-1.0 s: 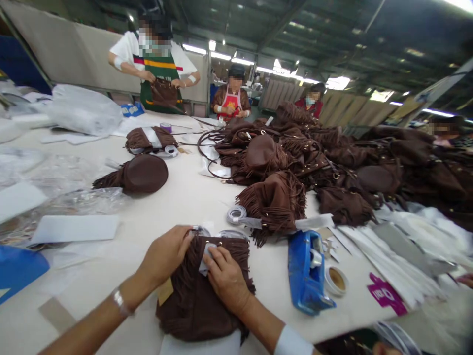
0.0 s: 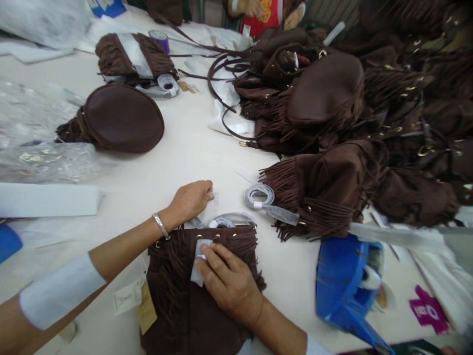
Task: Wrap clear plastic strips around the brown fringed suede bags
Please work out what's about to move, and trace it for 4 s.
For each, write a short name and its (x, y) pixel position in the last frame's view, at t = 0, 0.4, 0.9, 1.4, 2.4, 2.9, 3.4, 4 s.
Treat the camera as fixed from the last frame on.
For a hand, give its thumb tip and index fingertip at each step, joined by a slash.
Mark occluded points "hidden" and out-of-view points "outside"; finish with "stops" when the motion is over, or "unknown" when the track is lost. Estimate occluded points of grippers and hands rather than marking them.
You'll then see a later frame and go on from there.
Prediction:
brown fringed suede bag: (201, 291) (198, 305) (198, 304) (201, 321) (202, 317) (199, 305) (199, 307) (199, 311)
clear plastic strip: (210, 207) (211, 215) (202, 217) (207, 278) (199, 302) (195, 301) (196, 312) (204, 320)
left hand: (212, 197)/(210, 198) (211, 201)/(210, 201) (206, 188)/(204, 188) (202, 292)/(202, 291) (186, 322)/(195, 301) outside outside outside
right hand: (209, 278)/(199, 264) (206, 289)/(198, 266) (206, 291)/(198, 277) (205, 295)/(202, 280) (212, 294)/(202, 285) (207, 297)/(204, 286) (208, 294)/(205, 284) (209, 292)/(208, 283)

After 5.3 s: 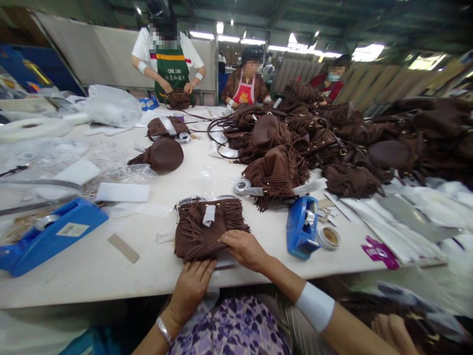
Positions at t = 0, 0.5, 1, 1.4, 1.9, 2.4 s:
left hand: (206, 274)/(216, 260) (206, 268)/(212, 262) (206, 265)/(212, 250) (204, 263)/(212, 254) (206, 260)/(214, 244) (200, 257)/(213, 246)
right hand: (228, 248)/(219, 244) (228, 251)/(218, 246) (229, 257)/(216, 250) (226, 265)/(217, 253) (228, 252)/(215, 246) (225, 259)/(213, 252)

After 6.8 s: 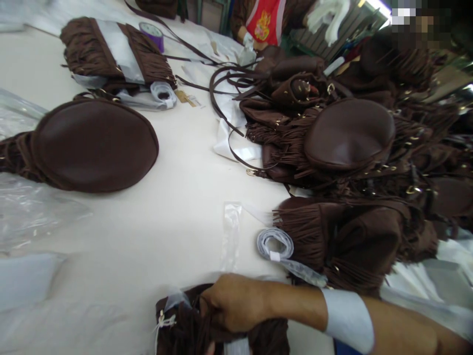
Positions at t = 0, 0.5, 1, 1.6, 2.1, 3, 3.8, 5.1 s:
brown fringed suede bag: (220, 327) (219, 313) outside outside outside outside outside outside
clear plastic strip: (232, 237) (232, 237) (232, 237) (232, 237) (232, 237) (232, 237) outside outside
right hand: (217, 329)/(213, 330) (222, 353)/(218, 352) (216, 334)/(212, 325) outside outside (282, 303)/(270, 282) outside outside

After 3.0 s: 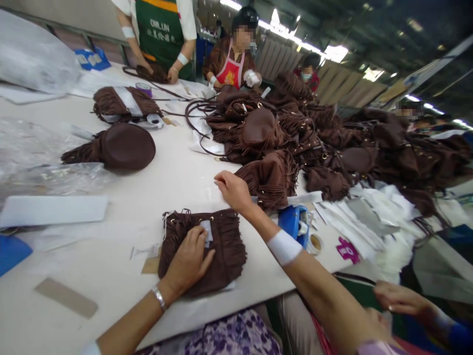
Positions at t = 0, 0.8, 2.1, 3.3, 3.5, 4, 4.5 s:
brown fringed suede bag: (202, 250) (204, 259) (202, 254) (201, 259) (202, 258) (204, 247) (204, 240)
clear plastic strip: (211, 195) (205, 318) (206, 302) (207, 258) (205, 261) (209, 250) (208, 248)
left hand: (212, 251)/(210, 235) (213, 255)/(212, 242) (211, 253)/(211, 238) (199, 247)/(203, 234) (204, 248)/(202, 232) stops
right hand: (218, 186)/(215, 185) (224, 340)/(215, 346) (210, 308)/(214, 278) (208, 236)/(210, 234) (207, 239)/(210, 228) (204, 186)/(207, 177) (202, 174)/(205, 173)

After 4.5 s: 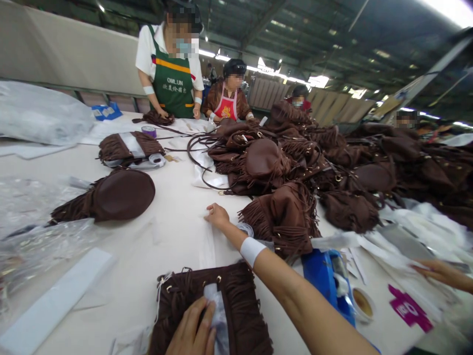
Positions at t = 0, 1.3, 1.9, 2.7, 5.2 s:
brown fringed suede bag: (209, 318) outside (208, 353) outside (202, 318)
clear plastic strip: (216, 311) outside outside outside (211, 325)
left hand: (210, 328)/(213, 306) (210, 331)/(215, 309) (202, 325)/(212, 318) (198, 328)/(210, 325) (201, 346)/(211, 312)
right hand: (204, 213)/(208, 211) (224, 303)/(218, 307) outside outside (374, 343)/(379, 354)

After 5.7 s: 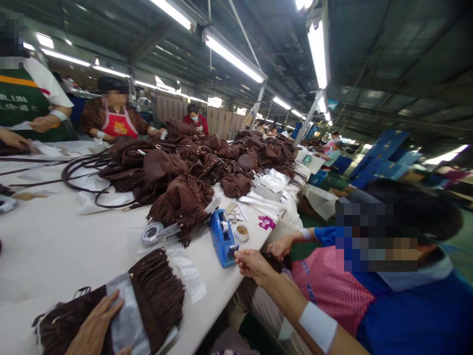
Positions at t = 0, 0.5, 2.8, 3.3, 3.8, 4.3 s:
brown fringed suede bag: (111, 329) (111, 338) (107, 341) (109, 339) (107, 348) (96, 347)
clear plastic strip: (121, 327) (119, 334) (118, 331) (117, 337) (103, 348) (101, 343)
right hand: (233, 252)/(234, 259) (189, 305)/(196, 311) outside (158, 301)/(167, 276) (159, 322)/(159, 298) (94, 343)/(75, 315)

